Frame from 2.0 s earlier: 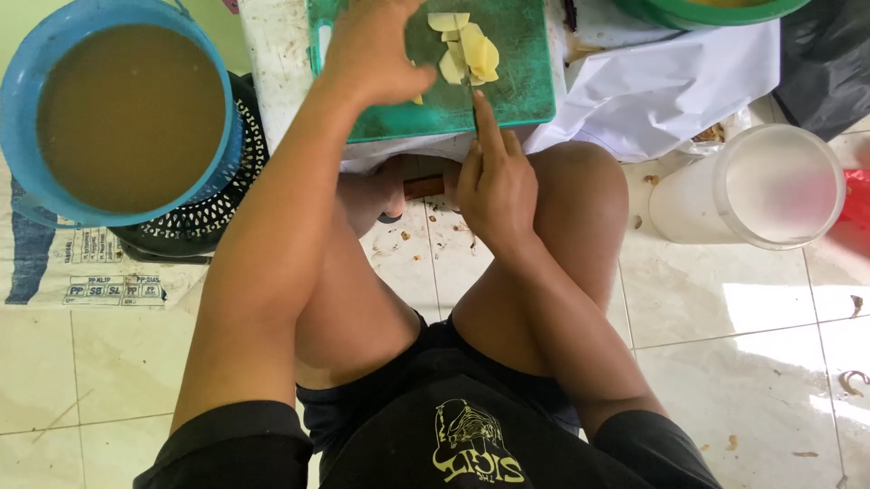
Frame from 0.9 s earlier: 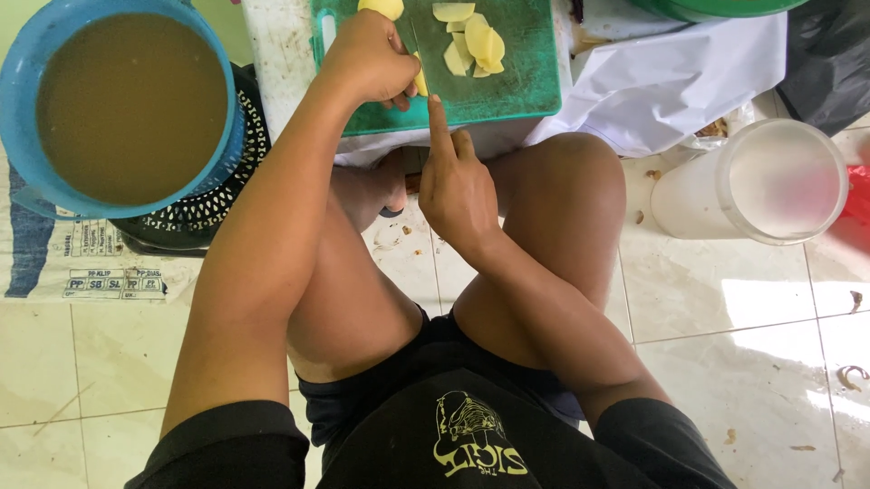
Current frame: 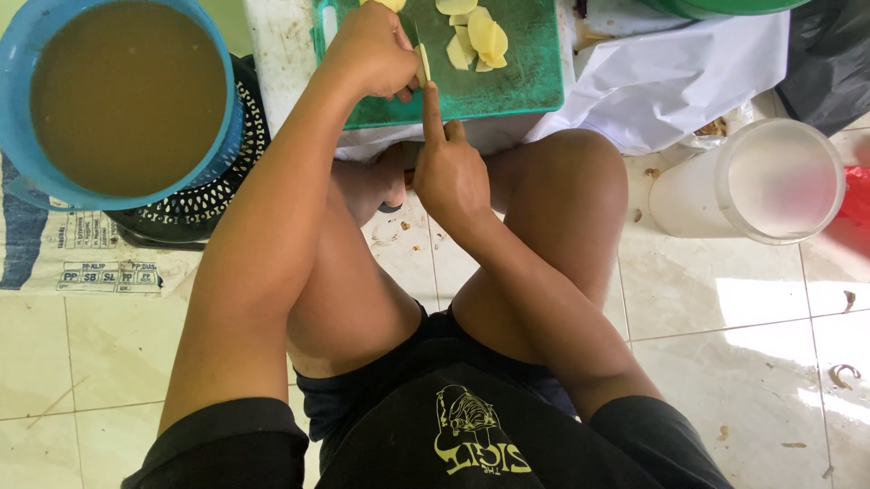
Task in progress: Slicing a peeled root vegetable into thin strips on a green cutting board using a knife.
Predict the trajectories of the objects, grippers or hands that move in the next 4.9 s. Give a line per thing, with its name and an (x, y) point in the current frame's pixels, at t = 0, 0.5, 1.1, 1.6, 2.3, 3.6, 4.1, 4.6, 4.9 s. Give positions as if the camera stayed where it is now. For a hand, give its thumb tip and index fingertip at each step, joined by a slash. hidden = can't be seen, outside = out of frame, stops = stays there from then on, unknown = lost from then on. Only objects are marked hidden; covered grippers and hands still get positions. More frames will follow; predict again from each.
black-handled kitchen knife: (427, 82) (461, 81) (467, 87) (464, 78) (427, 83) (425, 92) (448, 81) (467, 78) (465, 83)
left hand: (399, 68)/(406, 64) (402, 55)/(402, 63) (444, 80)/(462, 37) (444, 78)/outside (395, 71)/(399, 70) (398, 63)/(400, 68) (396, 55)/(400, 59) (442, 66)/(446, 37) (442, 85)/(455, 38)
right hand: (432, 163)/(435, 87) (472, 147)/(469, 91) (475, 143)/(463, 88) (468, 131)/(463, 77) (432, 156)/(436, 98) (419, 174)/(430, 100) (460, 148)/(457, 91) (475, 140)/(464, 81) (474, 140)/(463, 85)

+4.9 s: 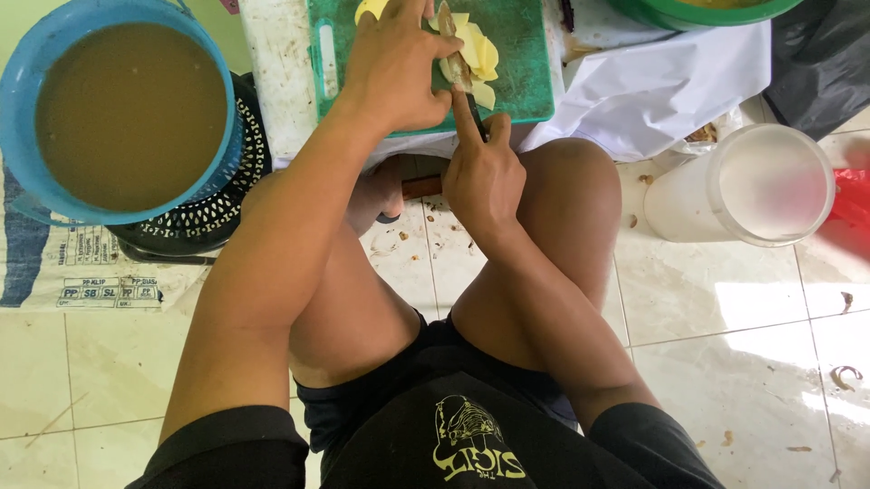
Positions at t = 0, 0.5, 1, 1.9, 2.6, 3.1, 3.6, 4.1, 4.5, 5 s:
black-handled kitchen knife: (464, 87) (440, 103) (420, 86) (423, 89) (421, 89) (423, 89) (466, 85) (464, 89) (438, 87) (424, 91)
left hand: (441, 89)/(453, 43) (400, 35)/(398, 14) (399, 74)/(397, 76) (394, 74)/(397, 74) (397, 74)/(396, 78) (394, 77)/(399, 79) (421, 58)/(441, 43) (426, 97)/(465, 60) (381, 47)/(384, 49) (392, 65)/(395, 65)
right hand: (472, 142)/(462, 89) (449, 150)/(450, 96) (438, 142)/(429, 89) (438, 154)/(432, 95) (425, 166)/(428, 99) (438, 159)/(434, 100) (476, 142)/(466, 90) (473, 147)/(460, 91) (445, 149)/(446, 92) (437, 157)/(435, 100)

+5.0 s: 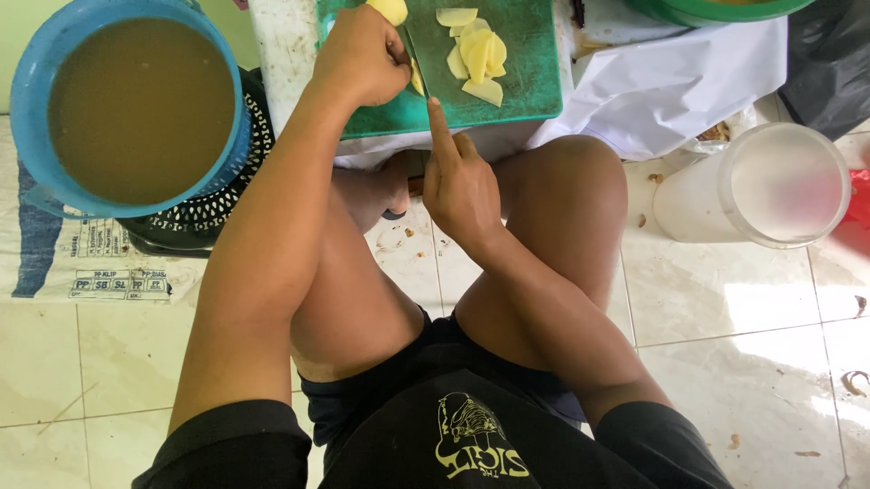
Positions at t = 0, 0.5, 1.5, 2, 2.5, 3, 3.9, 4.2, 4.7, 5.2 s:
black-handled kitchen knife: (427, 94) (425, 94) (425, 100) (470, 89) (462, 93) (434, 103) (438, 99) (450, 97) (433, 100) (434, 98)
left hand: (396, 68)/(399, 69) (398, 66)/(396, 70) (388, 72)/(399, 74) (426, 68)/(445, 47) (431, 96)/(458, 45) (389, 80)/(392, 82) (394, 80)/(403, 60) (400, 76)/(407, 80) (409, 79)/(410, 89) (410, 85)/(409, 98)
right hand: (440, 159)/(438, 103) (434, 165)/(434, 107) (434, 168)/(435, 112) (480, 148)/(466, 93) (474, 151)/(457, 99) (446, 157)/(447, 104) (447, 159)/(451, 106) (459, 153)/(463, 101) (440, 153)/(444, 102) (440, 161)/(445, 105)

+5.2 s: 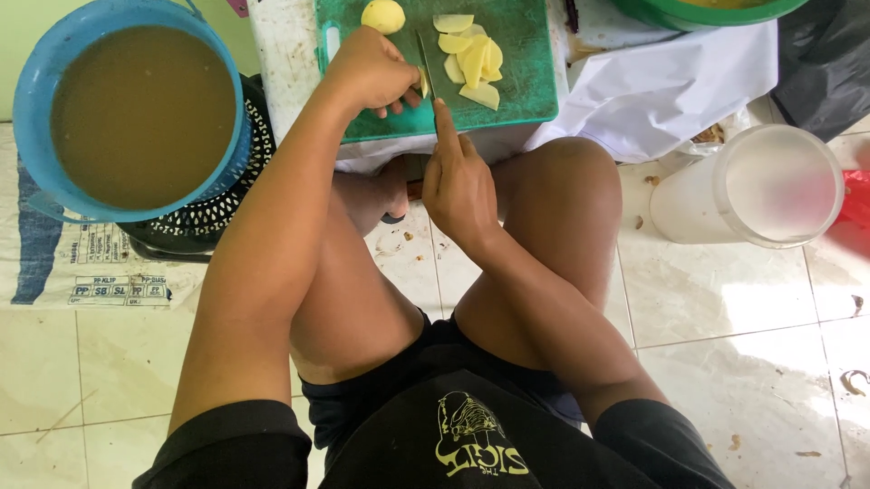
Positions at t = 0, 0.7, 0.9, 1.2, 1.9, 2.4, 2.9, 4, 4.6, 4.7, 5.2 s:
black-handled kitchen knife: (432, 95) (425, 95) (424, 95) (426, 96) (439, 92) (449, 107) (481, 105) (484, 91) (458, 102) (459, 90) (452, 103)
peeled potato wedge: (423, 83) (418, 81) (419, 81) (421, 81) (435, 77) (438, 82) (419, 58) hidden hidden hidden hidden
rounded peeled potato piece: (383, 16) (383, 16) (383, 16) (383, 16) (383, 16) (383, 16) (383, 16) (383, 16) (388, 19) (389, 20) (391, 66)
left hand: (409, 82)/(408, 95) (402, 83)/(406, 93) (398, 79)/(408, 89) (412, 82)/(409, 93) (417, 78)/(415, 84) (433, 77)/(426, 95) (404, 57)/(403, 67) (456, 36)/outside (381, 37)/(387, 9) (375, 38)/(388, 7) (368, 71)/(410, 49)
right hand: (439, 159)/(444, 102) (431, 166)/(433, 105) (430, 164)/(433, 103) (430, 166)/(436, 104) (448, 152)/(448, 99) (460, 163)/(462, 115) (495, 162)/(486, 115) (498, 144)/(486, 99) (472, 140)/(465, 93) (476, 137)/(468, 87) (468, 145)/(466, 101)

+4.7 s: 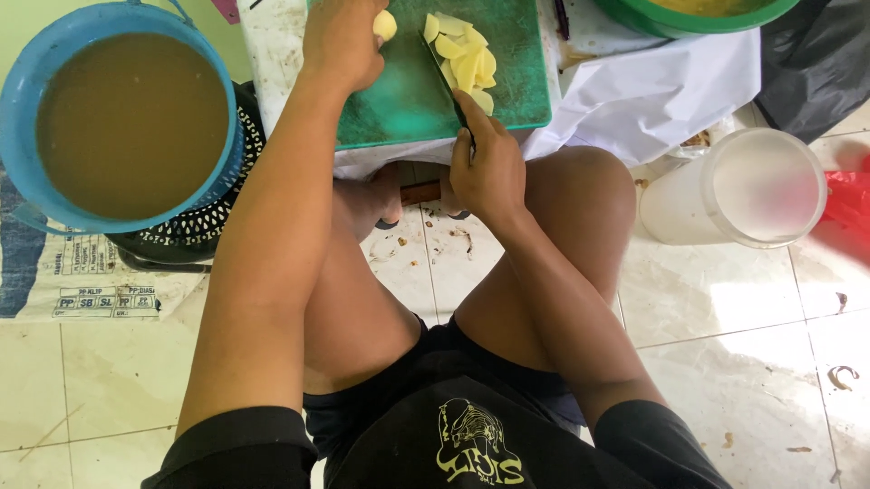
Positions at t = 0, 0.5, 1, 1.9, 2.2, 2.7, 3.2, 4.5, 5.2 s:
black-handled kitchen knife: (451, 95) (444, 108) (427, 104) (412, 96) (410, 97) (433, 90) (414, 95) stops
rounded peeled potato piece: (382, 26) (385, 72) (397, 79) stops
left hand: (367, 43)/(380, 13) (360, 76)/(402, 55) (378, 86)/(384, 63) (380, 81)/(378, 70) (392, 78)/(379, 65) (392, 80)/(387, 65) (390, 68)/(382, 72) stops
right hand: (469, 141)/(460, 92) (461, 149)/(458, 106) (438, 154)/(437, 103) (427, 156)/(418, 99) (429, 156)/(421, 100) (446, 152)/(440, 97) (422, 171)/(424, 105) (420, 171)/(422, 109) (415, 160)/(420, 94)

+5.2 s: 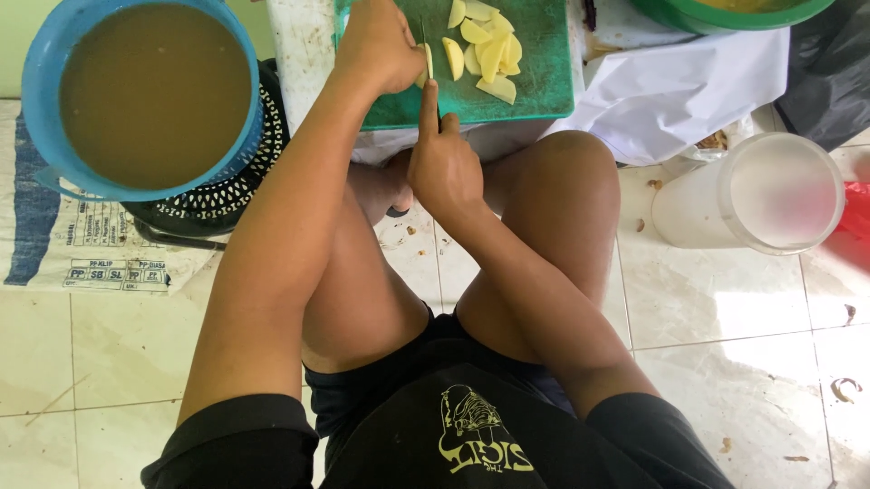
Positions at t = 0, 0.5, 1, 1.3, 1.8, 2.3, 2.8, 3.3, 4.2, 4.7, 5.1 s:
black-handled kitchen knife: (430, 82) (448, 104) (486, 74) (493, 80) (488, 107) (467, 88) (436, 89) (428, 88) (426, 84) (465, 75) (491, 87)
left hand: (408, 54)/(404, 62) (398, 57)/(402, 66) (458, 44)/(462, 17) (469, 55)/(469, 29) (483, 64)/(482, 58) (405, 18)/(407, 15) (404, 57)/(406, 59) (405, 57)/(405, 56) (400, 51)/(403, 56) (421, 28)/(419, 21) (496, 59)/(476, 50)
right hand: (429, 150)/(438, 83) (459, 167)/(460, 111) (496, 133)/(480, 76) (499, 136)/(486, 79) (489, 153)/(473, 101) (475, 146)/(483, 90) (437, 163)/(444, 99) (433, 164)/(436, 98) (428, 161)/(432, 95) (477, 144)/(464, 83) (487, 157)/(482, 84)

